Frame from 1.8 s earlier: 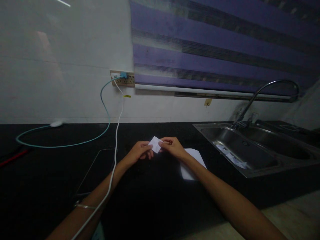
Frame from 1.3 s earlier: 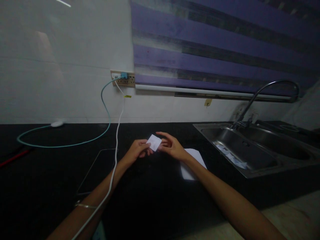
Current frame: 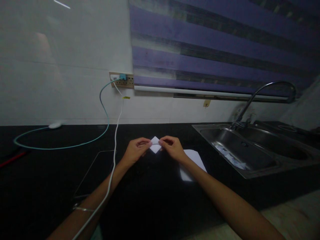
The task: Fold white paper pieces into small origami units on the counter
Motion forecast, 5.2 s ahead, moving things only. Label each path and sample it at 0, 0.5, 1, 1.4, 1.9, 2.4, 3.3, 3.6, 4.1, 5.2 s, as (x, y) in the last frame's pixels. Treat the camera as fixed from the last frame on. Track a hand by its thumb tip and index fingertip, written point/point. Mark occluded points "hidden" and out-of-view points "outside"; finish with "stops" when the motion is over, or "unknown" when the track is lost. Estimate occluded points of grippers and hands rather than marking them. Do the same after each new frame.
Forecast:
left hand: (153, 143)/(152, 144) (153, 144)/(152, 139) (155, 146)/(155, 152) (154, 142)/(154, 157) (151, 139)/(151, 148) (153, 144)/(153, 140) (150, 143)/(151, 141) (146, 136)/(150, 136) (155, 143)/(155, 147) (151, 140)/(150, 153)
right hand: (159, 142)/(159, 143) (158, 143)/(160, 138) (156, 145)/(159, 142) (156, 145)/(157, 145) (157, 145)/(154, 144) (160, 141)/(159, 136) (159, 143)/(158, 139) (160, 142)/(158, 140) (159, 144)/(156, 142) (156, 145)/(157, 146)

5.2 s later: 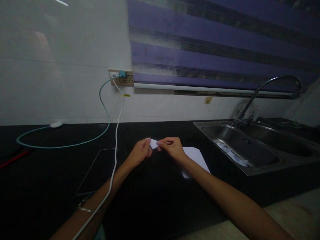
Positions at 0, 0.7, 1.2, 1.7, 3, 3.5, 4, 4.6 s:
left hand: (152, 138)/(151, 151) (156, 141)/(154, 143) (157, 142)/(157, 147) (157, 145)/(159, 149) (153, 136)/(160, 146) (159, 146)/(160, 151) (159, 148)/(160, 155) (156, 141)/(155, 156)

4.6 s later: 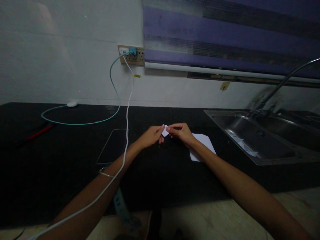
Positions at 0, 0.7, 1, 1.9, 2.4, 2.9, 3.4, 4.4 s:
small white origami paper boat: (165, 131) (163, 123) (163, 121) (160, 123) (164, 120) (164, 127) (190, 117) (191, 120)
left hand: (166, 125)/(165, 138) (156, 116)/(163, 119) (166, 122)/(167, 125) (163, 119)/(162, 131) (162, 118)/(166, 129) (165, 125)/(164, 135) (168, 130)/(165, 139) (168, 132)/(166, 140)
right hand: (167, 129)/(166, 130) (170, 123)/(171, 123) (170, 124)/(171, 123) (169, 125)/(170, 125) (172, 122)/(173, 123) (166, 129)/(167, 127) (192, 120)/(190, 115) (198, 141)/(199, 128)

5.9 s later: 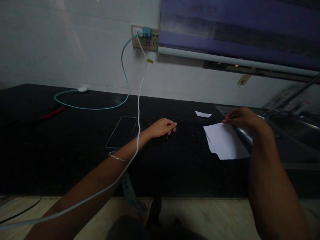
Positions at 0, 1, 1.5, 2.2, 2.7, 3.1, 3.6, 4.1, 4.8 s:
white paper sheet: (225, 141) (226, 133) (221, 130) (193, 128) (177, 119) (178, 125) (181, 122) (178, 118) (178, 118)
left hand: (178, 124)/(174, 132) (178, 124)/(175, 132) (178, 124)/(174, 132) (178, 115)/(180, 118) (174, 115)/(174, 117) (174, 114)/(181, 119) (182, 126)/(182, 127) (180, 121)/(179, 122) (181, 121)/(180, 123)
right hand: (223, 121)/(227, 121) (227, 116)/(229, 116) (230, 113)/(231, 113) (193, 109)/(196, 110) (183, 119)/(183, 113) (184, 119)/(183, 116) (191, 110)/(184, 111) (184, 115)/(185, 125) (186, 113)/(185, 124)

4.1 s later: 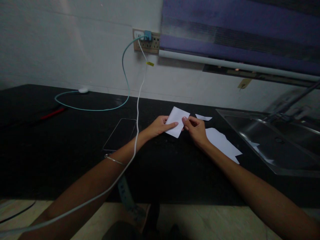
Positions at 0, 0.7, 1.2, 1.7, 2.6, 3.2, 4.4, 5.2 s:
white paper sheet: (177, 122) (177, 122) (181, 118) (179, 120) (176, 123) (176, 126) (178, 130) (180, 125)
left hand: (179, 124)/(178, 125) (180, 125)/(180, 126) (178, 120)/(175, 129) (178, 120)/(176, 127) (174, 116)/(170, 126) (171, 114)/(171, 124) (181, 130)/(176, 136) (179, 126)/(174, 134)
right hand: (184, 118)/(185, 128) (185, 116)/(184, 127) (184, 117)/(188, 127) (183, 120)/(186, 127) (179, 124)/(183, 130) (179, 126)/(182, 131) (184, 124)/(180, 120) (183, 125)/(184, 129)

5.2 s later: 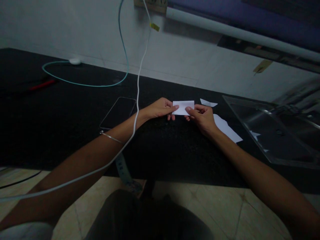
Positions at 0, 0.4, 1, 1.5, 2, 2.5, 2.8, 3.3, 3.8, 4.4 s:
white paper sheet: (183, 108) (183, 108) (183, 109) (182, 111) (181, 112) (179, 115) (179, 122) (182, 115) (187, 112) (186, 113)
left hand: (183, 109)/(176, 117) (181, 106)/(176, 114) (180, 102)/(177, 112) (181, 104)/(178, 113) (181, 104)/(177, 110) (182, 105)/(178, 112) (184, 111)/(177, 118) (183, 106)/(174, 120) (184, 113)/(176, 120) (183, 115)/(177, 121)
right hand: (187, 108)/(187, 113) (184, 111)/(184, 119) (181, 117)/(183, 121) (184, 113)/(182, 119) (181, 116)/(180, 119) (184, 113)/(184, 122) (181, 116)/(180, 122) (185, 111)/(183, 108) (190, 106)/(188, 104) (189, 107)/(186, 105)

